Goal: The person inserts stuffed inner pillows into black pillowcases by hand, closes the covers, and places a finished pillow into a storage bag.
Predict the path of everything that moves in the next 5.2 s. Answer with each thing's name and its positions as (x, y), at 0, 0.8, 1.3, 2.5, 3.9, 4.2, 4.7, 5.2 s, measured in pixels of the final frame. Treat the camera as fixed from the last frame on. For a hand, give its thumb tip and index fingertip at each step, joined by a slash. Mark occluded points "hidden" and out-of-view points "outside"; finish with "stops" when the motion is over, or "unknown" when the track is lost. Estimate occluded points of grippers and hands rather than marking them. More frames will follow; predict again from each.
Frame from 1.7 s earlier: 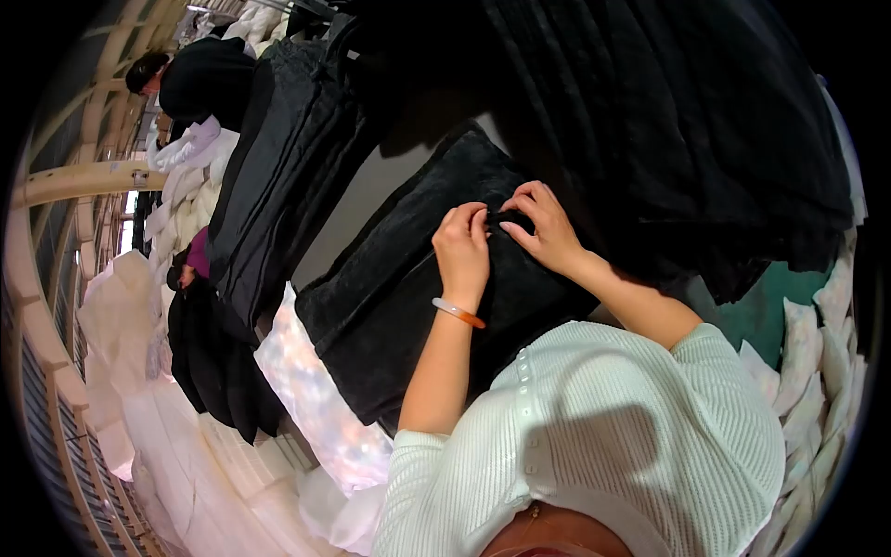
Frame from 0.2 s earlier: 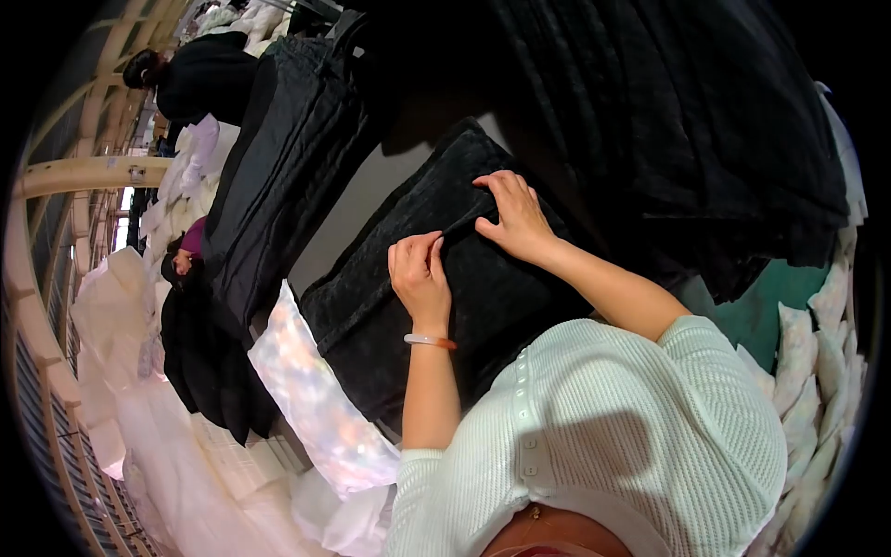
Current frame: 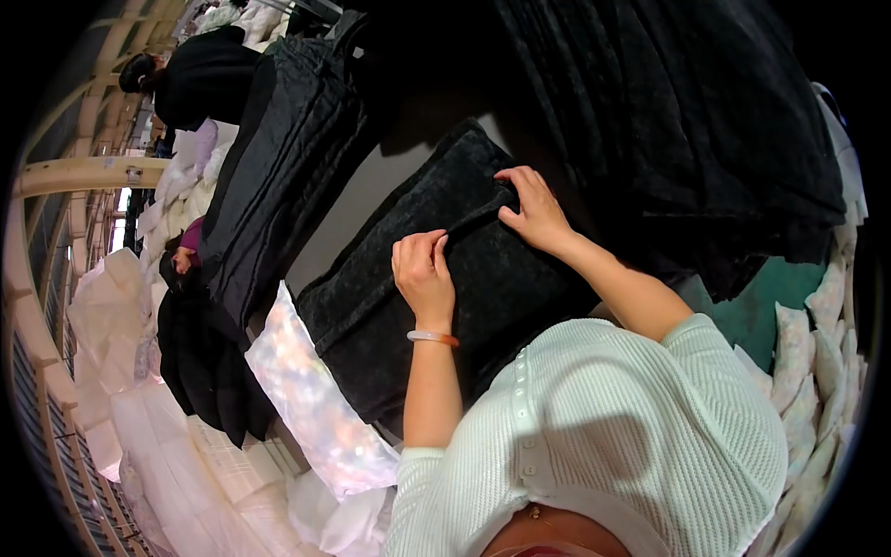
left hand: (442, 237)/(441, 236) (471, 222)/(472, 216) (463, 212)/(461, 211) (469, 214)/(469, 211) (498, 204)/(496, 202) (493, 205)/(490, 202) (487, 206)/(487, 201) (453, 240)/(449, 226)
right hand: (501, 208)/(498, 176) (512, 204)/(512, 182) (499, 210)/(493, 192) (512, 196)/(501, 185) stops

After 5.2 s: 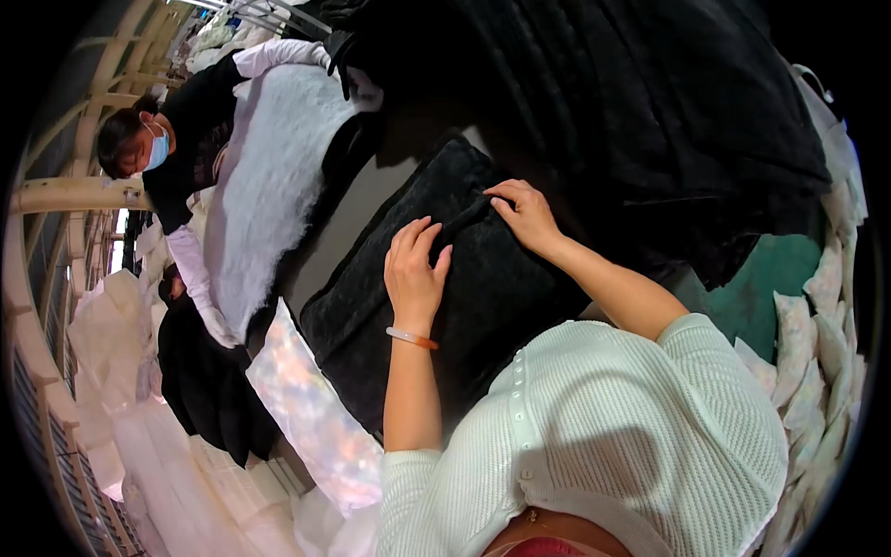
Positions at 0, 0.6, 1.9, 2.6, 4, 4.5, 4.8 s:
stuffed black plush pillow: (439, 283) (427, 299) (400, 327) (427, 311) (430, 309) (420, 318) (386, 315)
left hand: (441, 244)/(437, 231) (435, 242)/(431, 237) (416, 291)/(372, 272) (325, 366)/(346, 369) (375, 426)/(388, 433) (414, 331)/(374, 324) (349, 353)/(315, 339)
right hand: (494, 200)/(490, 192) (481, 222)/(481, 193) (503, 215)/(490, 195) (465, 199)/(474, 166) (596, 215)/(596, 186) (456, 316)/(419, 292) (420, 319)/(379, 287)

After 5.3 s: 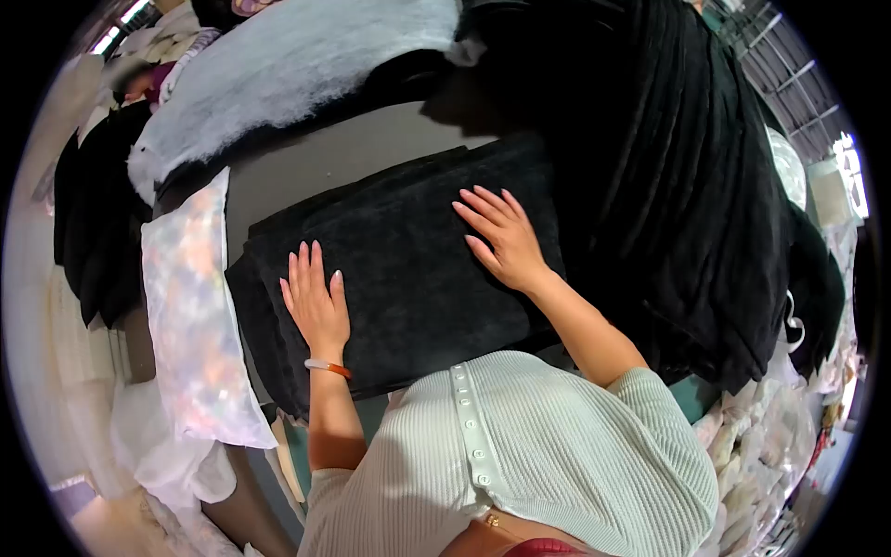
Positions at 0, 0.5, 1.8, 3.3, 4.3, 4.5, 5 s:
stuffed black plush pillow: (406, 272) (407, 271) (435, 272) (416, 307) (656, 510) (657, 509) (692, 507)
left hand: (337, 272)/(313, 244) (267, 312)/(273, 325) (311, 326)/(277, 306) (287, 361)/(298, 349) (685, 513)/(698, 494) (718, 493)/(728, 485) (731, 412)/(733, 410)
right hand: (469, 241)/(458, 205) (564, 209)/(552, 211) (537, 270)/(558, 228) (549, 307)/(579, 291) (589, 553)/(587, 541) outside (695, 522)/(692, 523)

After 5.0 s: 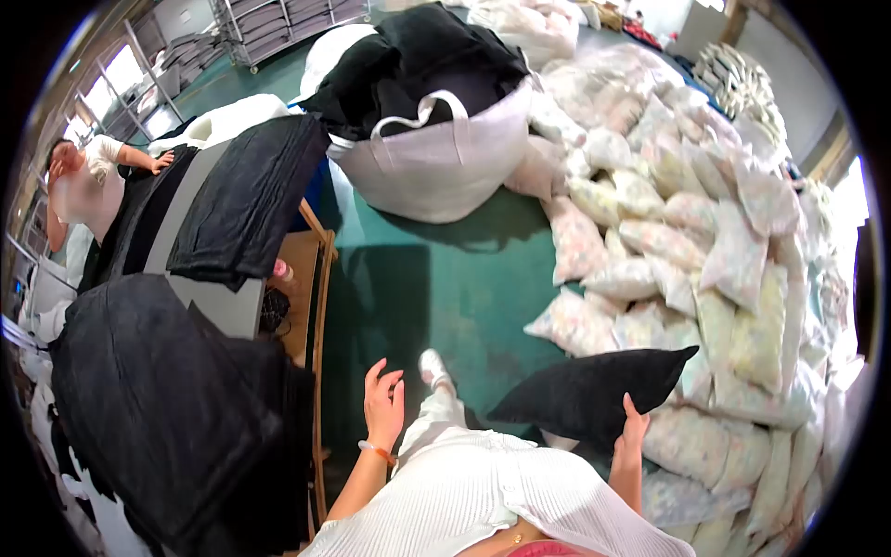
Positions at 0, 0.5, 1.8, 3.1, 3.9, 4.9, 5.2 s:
stuffed black plush pillow: (596, 394) (567, 55) (392, 13) hidden hidden hidden hidden
left hand: (401, 382)/(402, 373) (353, 223)/(354, 218) (387, 209)/(387, 208) (456, 547)/(452, 546) outside outside outside
right hand: (626, 393)/(631, 385) (640, 93)/(623, 89) (405, 24)/(410, 29) (385, 366)/(382, 361) outside (184, 552)/(179, 543) (207, 547)/(208, 527)

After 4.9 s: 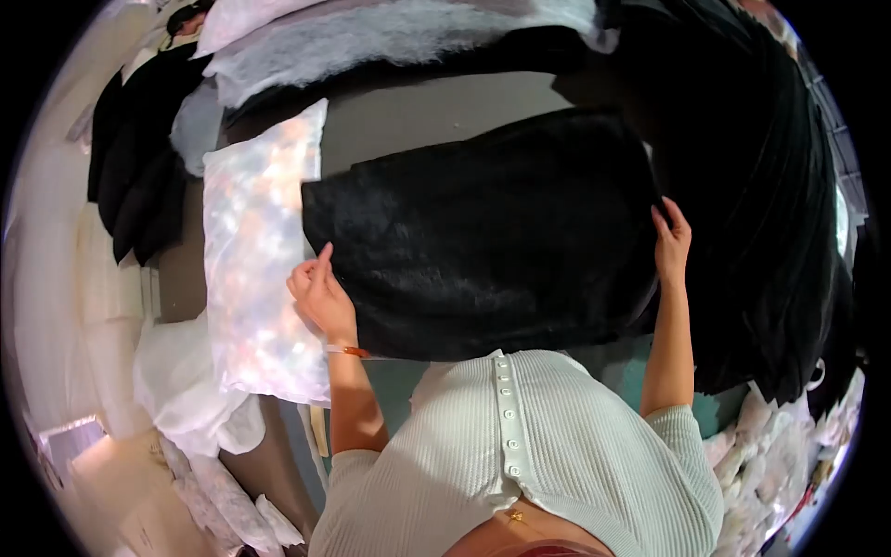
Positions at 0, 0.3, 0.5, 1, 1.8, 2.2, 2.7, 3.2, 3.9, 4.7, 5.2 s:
empty black pillowcase: (487, 240) (503, 247) (506, 242) (543, 216) stops
white inner pillow with multicolored filling: (267, 258) (267, 258) (267, 258) (267, 264) (426, 256) (428, 263) (408, 262) (386, 256) (363, 263) (417, 258) (430, 257)
left hand: (327, 267)/(330, 247) (351, 244)/(338, 230) (359, 277)/(347, 275) (304, 317)/(267, 304) (291, 324)/(297, 308) (406, 276)/(394, 238) (338, 266)/(320, 240) (276, 322)/(266, 323) (253, 289)/(268, 289) (293, 275)/(318, 262) (293, 230)/(314, 213)
right hand: (656, 208)/(657, 195) (651, 240)/(661, 237) (647, 276)/(660, 270) (617, 263)/(631, 241) (584, 245)/(552, 236) (549, 250)/(569, 201) (455, 285)/(453, 242) (462, 278)/(461, 235) (405, 263)/(390, 232) (312, 239)/(325, 229) (305, 254)/(311, 239)

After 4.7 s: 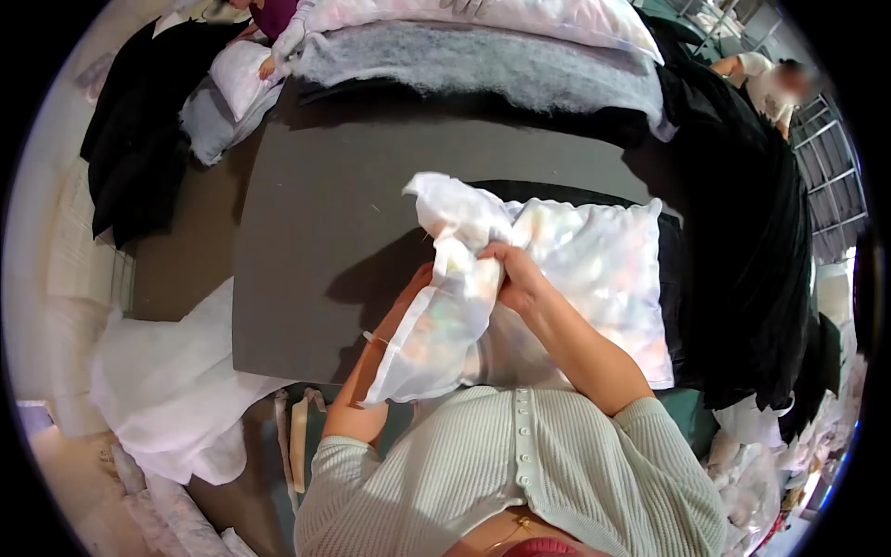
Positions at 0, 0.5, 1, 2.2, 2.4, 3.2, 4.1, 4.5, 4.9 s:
white inner pillow with multicolored filling: (536, 290) (537, 291) (525, 293) (501, 285) (509, 294) (576, 290) (522, 294) (498, 301) (486, 296)
left hand: (446, 286)/(462, 277) (427, 237)/(441, 225) (456, 253)/(463, 240) (414, 265)/(407, 238) (412, 272)/(405, 240) (545, 275)/(548, 238) (525, 307)/(504, 278) (463, 346)/(441, 319) (428, 346)/(407, 318)
right hand: (472, 251)/(464, 245) (457, 265)/(445, 252) (475, 236)/(465, 233) (444, 325)/(432, 297) (567, 307)/(575, 263) (651, 338)/(669, 309) (633, 343)/(640, 316) (632, 347)/(637, 319) (659, 317)/(657, 299)

